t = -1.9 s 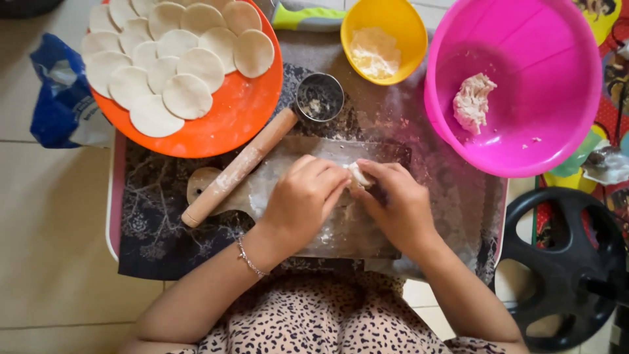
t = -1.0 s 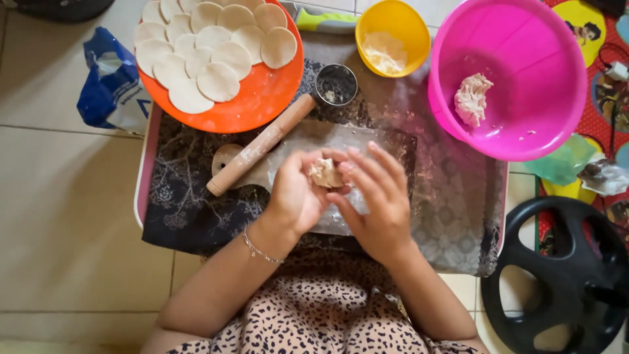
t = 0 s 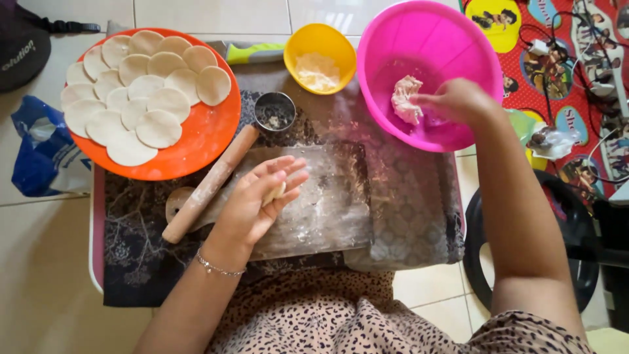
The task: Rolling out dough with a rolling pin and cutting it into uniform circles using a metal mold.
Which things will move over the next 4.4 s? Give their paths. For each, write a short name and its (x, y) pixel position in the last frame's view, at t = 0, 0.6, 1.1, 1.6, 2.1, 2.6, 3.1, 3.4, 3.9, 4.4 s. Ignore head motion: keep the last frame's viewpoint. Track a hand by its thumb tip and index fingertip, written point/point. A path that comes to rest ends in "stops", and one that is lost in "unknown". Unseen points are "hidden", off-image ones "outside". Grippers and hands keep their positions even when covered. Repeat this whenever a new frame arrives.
small dough ball: (274, 192) (262, 195) (258, 197) (255, 199) (255, 198) (267, 193) (276, 197) (270, 199) hidden hidden
shaggy lump of dough: (407, 99) (395, 96) stops
left hand: (280, 177)/(289, 161) (264, 167)/(271, 193) (237, 159)/(246, 193) (243, 166)/(269, 196) (254, 171)/(274, 194) (267, 179)/(288, 151) (256, 163)/(282, 182) (245, 156)/(268, 191) (253, 157)/(312, 175) (297, 203)/(297, 158)
right hand: (412, 100)/(433, 121) (399, 121)/(411, 93) (415, 110)/(412, 92) (420, 107)/(416, 95) (431, 105)/(427, 100) (386, 139)/(381, 134) (282, 243)/(284, 199) (316, 249)/(311, 206) (278, 230)/(284, 178) (357, 140)/(348, 185)

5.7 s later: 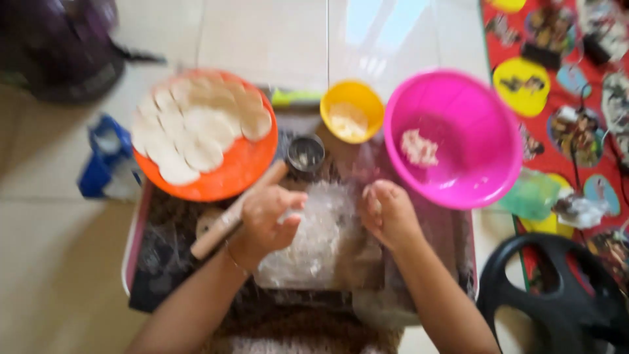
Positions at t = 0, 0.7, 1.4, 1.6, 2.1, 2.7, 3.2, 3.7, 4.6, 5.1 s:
small dough ball: hidden (379, 206) (372, 212) (368, 213) hidden hidden (282, 218) (290, 206) (282, 208) (277, 204)
left hand: (297, 223)/(308, 193) (305, 249)/(318, 222) (302, 245)/(317, 220) (304, 245)/(317, 221) (304, 240)/(315, 220) (350, 231)/(351, 210) (271, 173)/(289, 219) (291, 178)/(307, 177) (275, 171)/(302, 189) (233, 170)/(265, 211)
right hand: (381, 179)/(378, 213) (388, 181)/(367, 192) (375, 184)/(364, 190) (366, 202)/(353, 192) (429, 179)/(396, 218) (393, 200)/(333, 192) (404, 179)/(370, 176) (408, 175)/(374, 178) (406, 175)/(371, 181) (405, 177)/(369, 185)

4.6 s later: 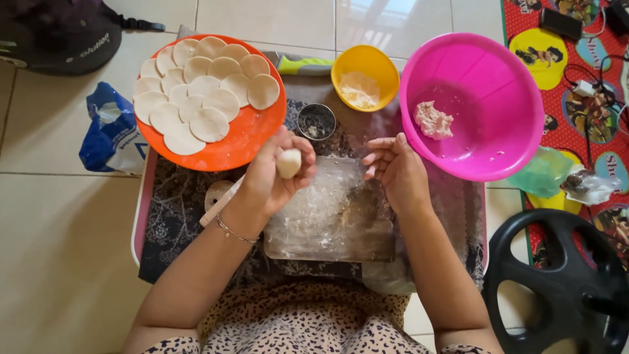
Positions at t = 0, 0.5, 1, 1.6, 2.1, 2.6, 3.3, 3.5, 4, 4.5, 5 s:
small dough ball: (288, 162) (283, 158) (278, 154) (287, 164) (280, 178) (334, 171) hidden hidden hidden (380, 161) (395, 167)
left hand: (280, 126)/(306, 144) (242, 124)/(272, 164) (270, 123)/(287, 134) (283, 132)/(307, 138) (267, 124)/(286, 168) (295, 142)/(335, 151) (338, 175)/(342, 181) (330, 166)/(336, 176) (329, 160)/(335, 175) (322, 154)/(332, 167) (323, 154)/(332, 166)
right hand: (406, 133)/(373, 142) (405, 135)/(371, 145) (404, 134)/(369, 145) (406, 134)/(368, 147) (409, 134)/(368, 148) (323, 198)/(338, 154) (414, 134)/(395, 173) (419, 135)/(400, 185) (381, 146)/(376, 147) (391, 137)/(371, 145) (414, 132)/(390, 161)

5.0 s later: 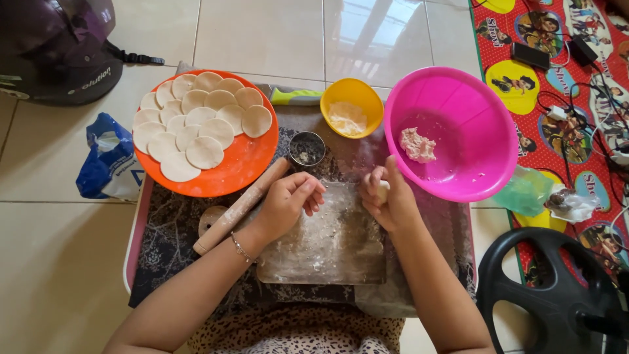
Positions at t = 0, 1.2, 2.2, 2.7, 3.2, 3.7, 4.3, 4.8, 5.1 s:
small dough ball: (382, 191) hidden hidden (371, 182) (372, 184) (374, 186) (369, 185) (372, 187) (374, 187)
right hand: (398, 157)/(377, 185) (398, 157)/(391, 200) (403, 155)/(389, 194) (389, 156)/(366, 166) (406, 157)/(385, 195) (391, 158)/(365, 169) (384, 160)/(364, 175) (385, 164)/(368, 173) (396, 159)/(388, 196)

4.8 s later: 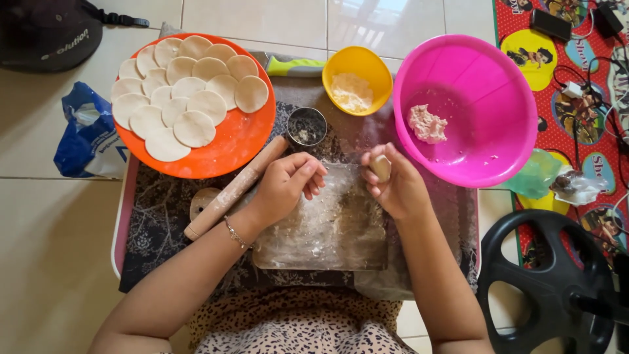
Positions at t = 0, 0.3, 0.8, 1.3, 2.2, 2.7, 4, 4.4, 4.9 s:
small dough ball: (380, 168) (383, 168) (387, 168) hidden hidden (380, 175) (390, 165) (390, 172) (392, 185)
right hand: (396, 144)/(377, 153) (409, 139)/(398, 180) (396, 147)/(370, 154) (411, 139)/(398, 181) (411, 140)/(395, 179) (385, 154)/(374, 161) (373, 160)/(375, 157) (401, 145)/(384, 162) (413, 141)/(394, 179)

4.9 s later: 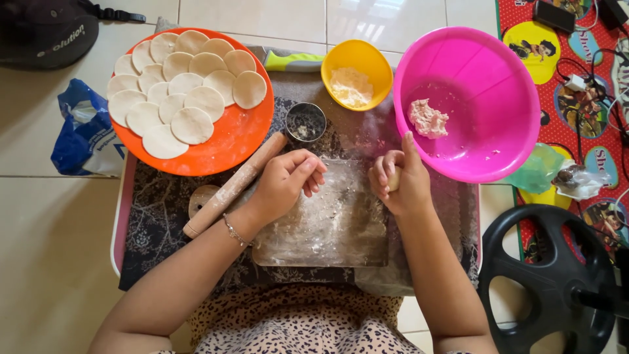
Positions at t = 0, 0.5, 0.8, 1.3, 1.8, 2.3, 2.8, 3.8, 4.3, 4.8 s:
small dough ball: (393, 180) (382, 170) (379, 165) (392, 174) (370, 167) (375, 165) (379, 163) (299, 201) (235, 230) (184, 263)
left hand: (314, 158)/(324, 171) (314, 159)/(325, 171) (314, 159)/(325, 171) (314, 159)/(324, 171) (314, 159)/(324, 171) (314, 160)/(325, 171) (314, 161)/(324, 172) (319, 181)/(324, 175) (216, 192)/(236, 226) (151, 238)/(187, 257)
right hand: (415, 135)/(395, 174) (389, 149)/(378, 137) (392, 146)/(375, 136) (405, 137)/(387, 163) (384, 148)/(365, 156) (405, 138)/(393, 175) (391, 149)/(366, 153) (382, 145)/(328, 147) (353, 100)/(357, 86) (358, 89)/(358, 89)

